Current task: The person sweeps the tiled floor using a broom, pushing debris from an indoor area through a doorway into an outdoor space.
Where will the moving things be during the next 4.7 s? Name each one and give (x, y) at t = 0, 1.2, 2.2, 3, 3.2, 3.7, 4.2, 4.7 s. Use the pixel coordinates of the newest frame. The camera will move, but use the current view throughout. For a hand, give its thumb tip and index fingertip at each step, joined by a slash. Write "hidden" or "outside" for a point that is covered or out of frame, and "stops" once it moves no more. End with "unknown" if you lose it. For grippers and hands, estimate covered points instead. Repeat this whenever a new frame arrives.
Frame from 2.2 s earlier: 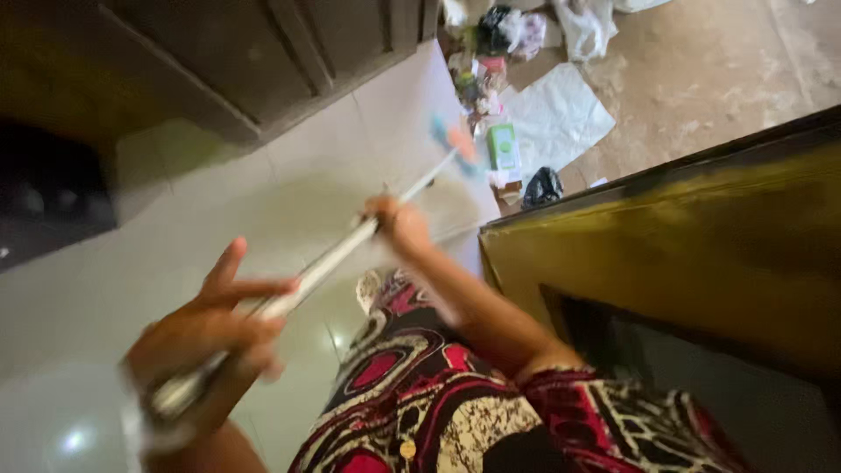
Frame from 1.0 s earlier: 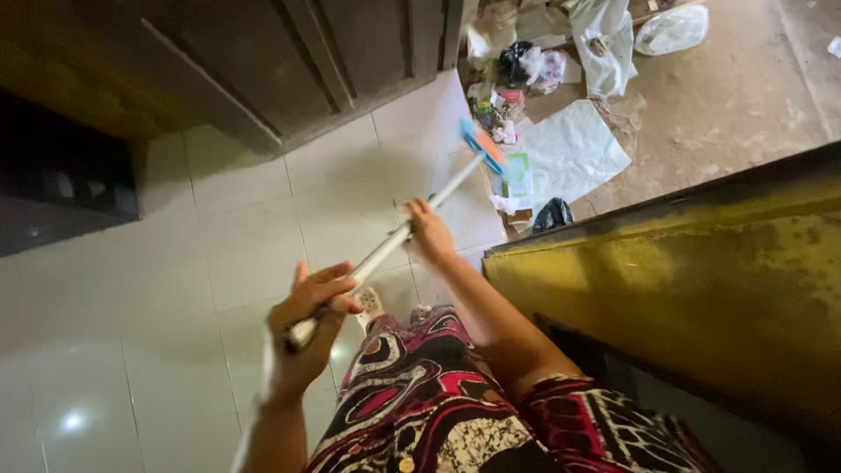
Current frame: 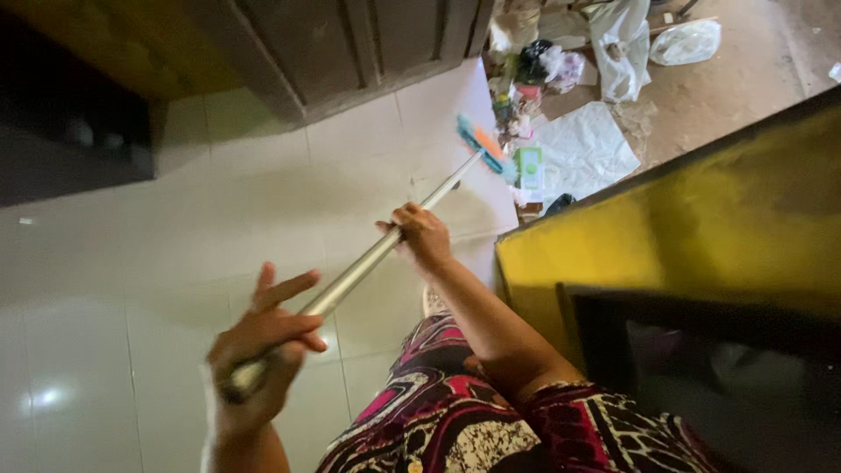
long-handled broom with blue and orange head: (432, 200) (309, 340) (452, 180) (489, 78) (422, 92) (490, 24) outside outside
left hand: (300, 339)/(312, 317) outside (395, 271)/(398, 268) (421, 118)/(419, 127) (330, 69)/(321, 92) (413, 48)/(410, 46) outside outside
right hand: (381, 226)/(398, 228) (300, 354)/(294, 352) (408, 219)/(417, 205) (429, 114)/(434, 115) (360, 133)/(360, 125) (431, 53)/(441, 58) (449, 12)/(457, 22) (471, 0)/(462, 4)

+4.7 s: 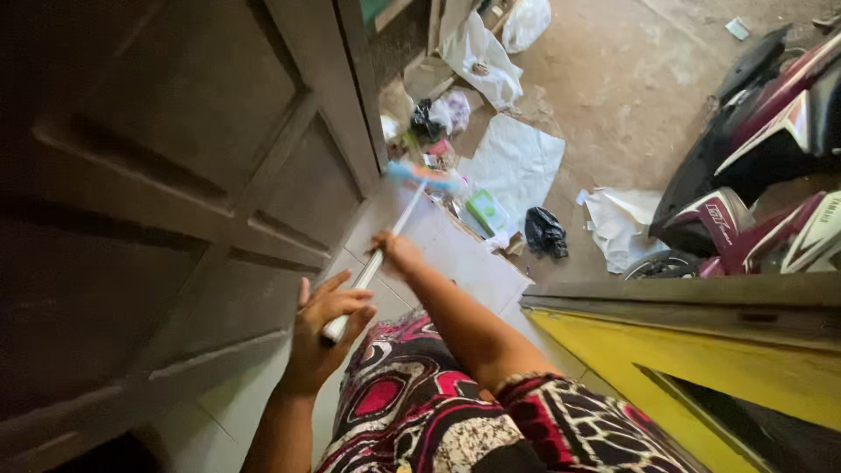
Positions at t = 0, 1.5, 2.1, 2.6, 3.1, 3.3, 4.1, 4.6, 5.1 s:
long-handled broom with blue and orange head: (399, 226) outside outside outside outside outside outside outside outside
left hand: (373, 316)/(369, 319) outside outside outside outside outside outside outside outside
right hand: (374, 247)/(368, 249) (422, 460)/(426, 459) outside outside outside outside outside outside outside

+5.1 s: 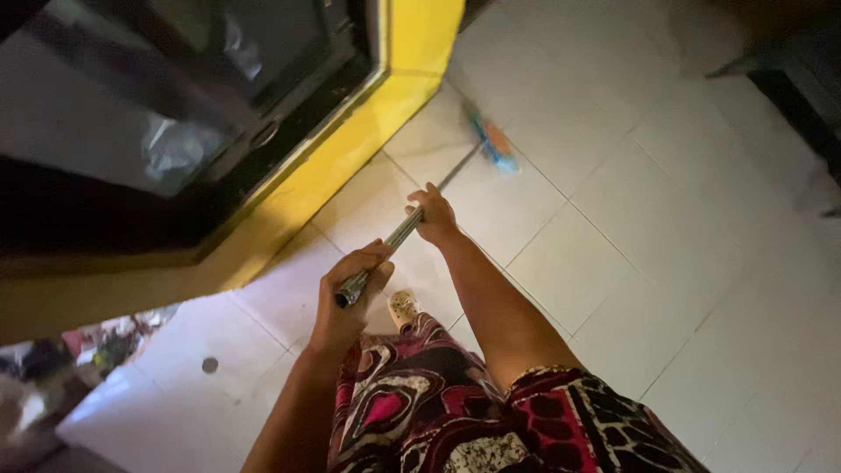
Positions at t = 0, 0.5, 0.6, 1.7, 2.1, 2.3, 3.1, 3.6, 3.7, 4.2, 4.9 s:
long-handled broom with blue and orange head: (443, 184) (330, 270) (283, 323) outside outside outside outside outside outside outside outside
left hand: (387, 269)/(386, 262) (240, 393)/(250, 383) outside/(187, 467) outside outside outside outside outside outside outside outside
right hand: (407, 208)/(411, 201) (310, 298)/(313, 289) (275, 347)/(279, 341) outside outside outside outside outside outside outside outside

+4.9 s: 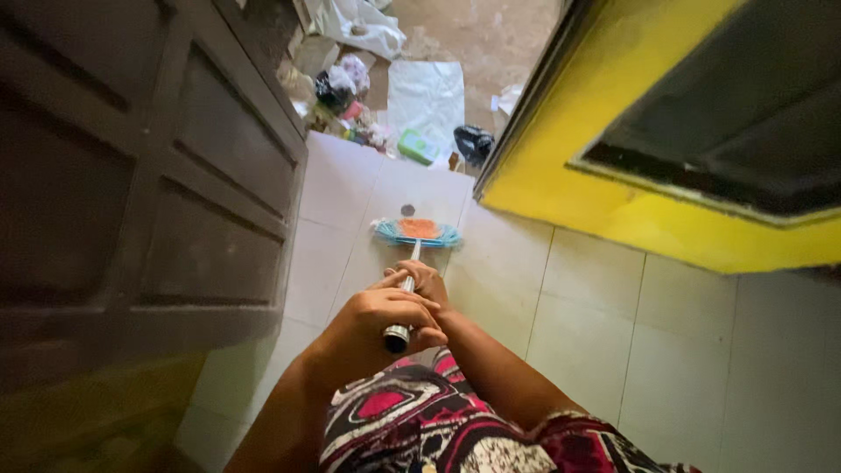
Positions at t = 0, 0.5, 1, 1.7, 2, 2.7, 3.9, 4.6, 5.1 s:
long-handled broom with blue and orange head: (415, 256) (423, 168) (376, 156) (363, 158) (357, 164) (351, 272) (353, 369) (376, 292) (409, 176)
left hand: (436, 344)/(428, 335) (453, 274)/(441, 258) (408, 215)/(401, 209) (395, 219)/(391, 210) (348, 250)/(344, 230) (299, 405)/(302, 383) outside (359, 390)/(359, 373) (429, 233)/(433, 220)
right hand: (392, 271)/(395, 270) (395, 213)/(401, 214) (362, 211)/(362, 209) (358, 186)/(357, 183) (346, 201)/(349, 205) (334, 306)/(334, 299) (354, 403)/(341, 397) (363, 332)/(366, 319) (399, 209)/(393, 212)

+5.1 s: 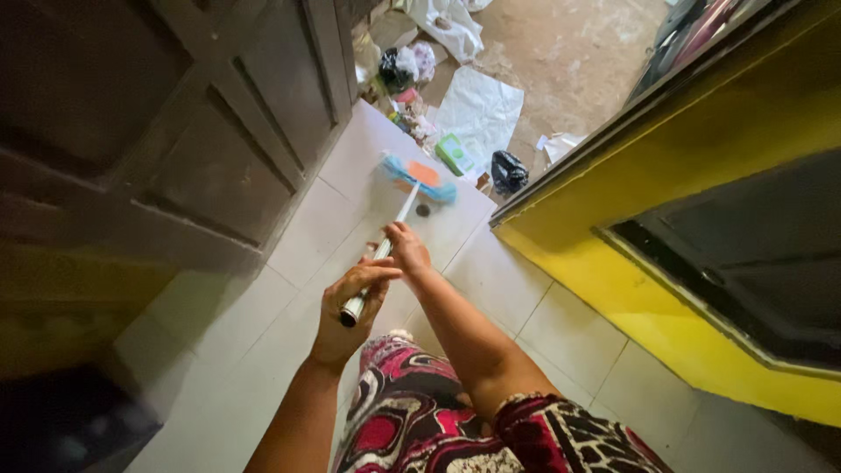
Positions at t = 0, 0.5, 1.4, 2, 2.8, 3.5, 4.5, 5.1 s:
long-handled broom with blue and orange head: (402, 215) (391, 259) outside outside outside outside (452, 272) (461, 186)
left hand: (388, 292)/(395, 282) (379, 342)/(379, 331) outside outside outside outside (457, 361)/(451, 359) (474, 258)/(465, 257)
right hand: (386, 236)/(380, 236) (376, 263)/(371, 254) outside outside outside outside (426, 270)/(420, 274) (433, 207)/(434, 206)

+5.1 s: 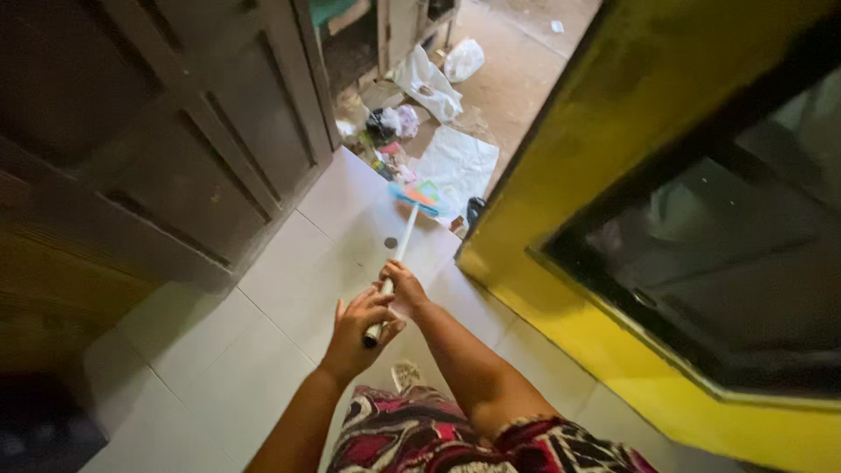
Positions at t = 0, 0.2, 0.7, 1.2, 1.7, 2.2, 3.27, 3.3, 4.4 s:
long-handled broom with blue and orange head: (399, 254) (390, 246) (384, 217) (380, 218) (370, 240) (339, 252) (326, 208) (327, 204) (340, 176)
left hand: (400, 327)/(392, 326) (387, 319)/(378, 320) (379, 278)/(373, 275) (385, 268)/(377, 271) (358, 267)/(348, 279) (310, 316)/(307, 319) (306, 256)/(303, 256) (309, 250)/(306, 251) (311, 197)/(306, 200)
right hand: (380, 272)/(382, 271) (371, 269)/(372, 269) (370, 237)/(369, 232) (365, 244)/(367, 241) (350, 276)/(350, 256) (323, 262)/(320, 264) (306, 249)/(312, 239) (309, 245)/(315, 236) (322, 210)/(327, 202)

